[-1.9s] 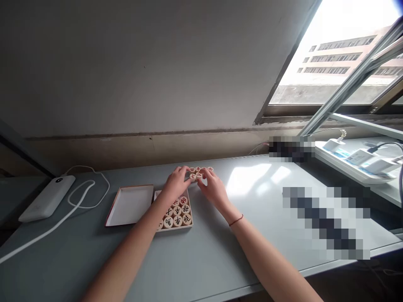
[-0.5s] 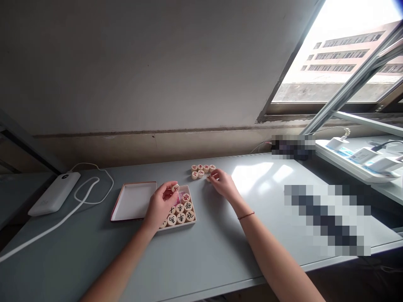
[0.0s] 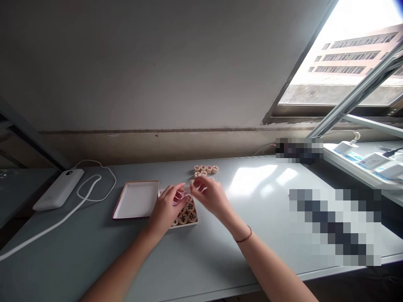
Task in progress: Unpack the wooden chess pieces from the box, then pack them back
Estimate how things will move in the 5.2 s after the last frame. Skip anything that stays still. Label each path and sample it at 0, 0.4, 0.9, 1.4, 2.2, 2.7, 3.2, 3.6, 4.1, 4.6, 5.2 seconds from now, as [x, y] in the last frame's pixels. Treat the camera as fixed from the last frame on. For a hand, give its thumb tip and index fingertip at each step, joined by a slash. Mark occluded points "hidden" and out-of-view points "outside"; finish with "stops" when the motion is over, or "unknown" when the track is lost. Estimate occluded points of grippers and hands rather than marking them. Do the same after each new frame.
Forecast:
round wooden chess piece: [191, 185] [212, 177] [211, 174] stops
round wooden chess piece: [188, 198] [188, 198] [188, 198] [185, 193] [179, 185] [183, 191] [218, 173] stops
round wooden chess piece: hidden hidden hidden hidden hidden hidden [162, 213] [162, 213] [162, 213] [166, 213] [171, 214]
left hand: [184, 196]/[185, 187] [181, 195]/[185, 188] [181, 195]/[184, 192] [188, 199]/[187, 201] [180, 189]/[178, 186] [183, 194]/[182, 187] [163, 190]/[162, 189] [159, 194]/[161, 192] [160, 190]/[162, 192] [170, 201]/[166, 211] [170, 218]/[169, 216]
right hand: [193, 187]/[192, 187] [213, 181]/[210, 180] [211, 178]/[210, 172] [190, 188]/[190, 198] [211, 171]/[210, 171] [191, 184]/[190, 186] [215, 174]/[216, 168] [218, 178]/[215, 174] [215, 175]/[213, 170] [196, 195]/[192, 200] [199, 195]/[193, 200]

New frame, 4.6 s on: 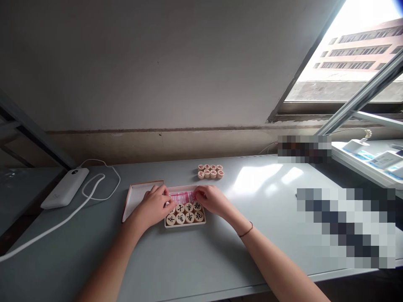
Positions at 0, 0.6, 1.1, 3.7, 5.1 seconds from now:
round wooden chess piece: hidden hidden [182, 194] [204, 185] [204, 185]
round wooden chess piece: [171, 212] [176, 213] [181, 190] [206, 182] [203, 181]
left hand: [174, 199]/[170, 210] [175, 217]/[173, 215] [183, 193]/[182, 190] unknown
right hand: [201, 194]/[196, 199] [203, 194]/[197, 199] [185, 196]/[184, 197] [208, 187]/[204, 179] [195, 199]/[189, 195]

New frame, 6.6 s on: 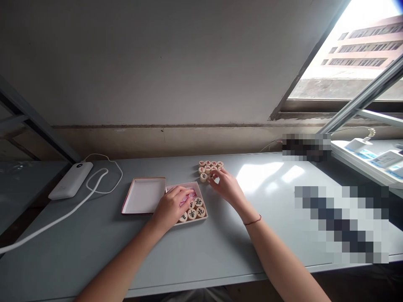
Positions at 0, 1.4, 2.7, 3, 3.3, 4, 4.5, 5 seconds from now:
round wooden chess piece: hidden [189, 192] [207, 177] [218, 174] stops
round wooden chess piece: [198, 201] [198, 201] [198, 201] [198, 201] [198, 201] [198, 201] [195, 193] [191, 186]
left hand: [190, 197]/[195, 193] [189, 196]/[188, 194] [182, 193]/[183, 183] [168, 193]/[169, 182] [166, 189]/[170, 186] [175, 186]/[177, 184] [196, 197]/[194, 201] [191, 189]/[191, 188]
right hand: [213, 179]/[210, 175] [198, 186]/[194, 188] [204, 181]/[202, 178] [219, 179]/[216, 174] [218, 182]/[214, 175] [201, 185]/[198, 187] [200, 189]/[194, 192] [197, 189]/[190, 186]

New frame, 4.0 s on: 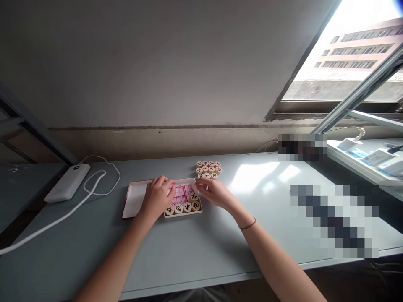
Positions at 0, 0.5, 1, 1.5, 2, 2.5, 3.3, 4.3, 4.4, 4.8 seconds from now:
round wooden chess piece: hidden hidden [191, 190] [222, 178] stops
round wooden chess piece: [195, 197] [191, 192] [189, 187] [184, 187] [189, 192] [221, 176] stops
round wooden chess piece: [169, 211] [169, 211] [169, 211] [169, 211] [169, 211] [169, 211] [169, 211] [168, 195] [172, 189] [185, 187]
left hand: [173, 186]/[175, 185] [194, 197]/[192, 202] [189, 190]/[189, 188] [182, 191]/[185, 186] [188, 197]/[191, 189] [165, 190]/[167, 182] [167, 187]/[171, 182] [172, 191]/[173, 193] [174, 187]/[176, 188] [185, 188]/[185, 187]
right hand: [199, 185]/[196, 187] [198, 190]/[192, 192] [194, 190]/[188, 187] [224, 176]/[223, 176] [186, 196]/[187, 194] [222, 179]/[223, 176] [202, 184]/[199, 185] [194, 189]/[191, 187] [192, 188]/[189, 185] [190, 189]/[188, 189]

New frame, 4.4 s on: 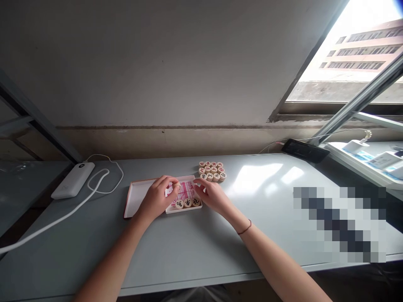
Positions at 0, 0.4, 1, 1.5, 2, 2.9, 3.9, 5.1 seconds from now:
round wooden chess piece: hidden [190, 190] [194, 187] [205, 186] stops
round wooden chess piece: [176, 187] [188, 187] [189, 189] [177, 183] [188, 189] [206, 183] stops
round wooden chess piece: [179, 204] [179, 204] [179, 204] [179, 204] hidden hidden [181, 202] [182, 189]
left hand: [177, 187]/[179, 187] [188, 188]/[188, 187] [187, 187]/[189, 185] [178, 181]/[180, 180] [189, 191]/[189, 188] [186, 189]/[188, 186] [182, 202]/[182, 204] [185, 192]/[181, 189]
right hand: [195, 188]/[192, 185] [193, 188]/[190, 189] [197, 187]/[196, 186] [208, 184]/[209, 186] [190, 193]/[188, 192] [209, 182]/[210, 185] [198, 195]/[196, 199] [218, 179]/[222, 185]

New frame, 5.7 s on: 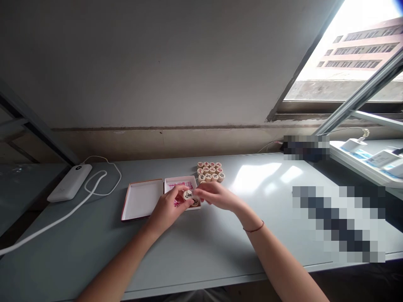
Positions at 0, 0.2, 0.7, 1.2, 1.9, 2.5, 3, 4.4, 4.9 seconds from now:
round wooden chess piece: [188, 195] [193, 195] [210, 186] stops
round wooden chess piece: hidden hidden hidden hidden hidden [190, 202] [216, 178] [217, 189] [217, 189]
round wooden chess piece: hidden hidden hidden [186, 199] [186, 201] [186, 200] [185, 196] [218, 185] [218, 185]
left hand: [191, 200]/[189, 192] [194, 203]/[191, 194] [192, 202]/[193, 193] [191, 206]/[190, 197] [189, 209]/[190, 202] [191, 205]/[189, 202] [189, 199]/[190, 197] [193, 200]/[192, 191] [192, 203]/[195, 195]
right hand: [195, 190]/[202, 199] [195, 192]/[203, 201] [213, 186]/[221, 193] [212, 190]/[221, 192] [197, 201]/[192, 199] [194, 199]/[193, 200] [217, 180]/[212, 181] [220, 189]/[222, 190] [217, 190]/[225, 192]

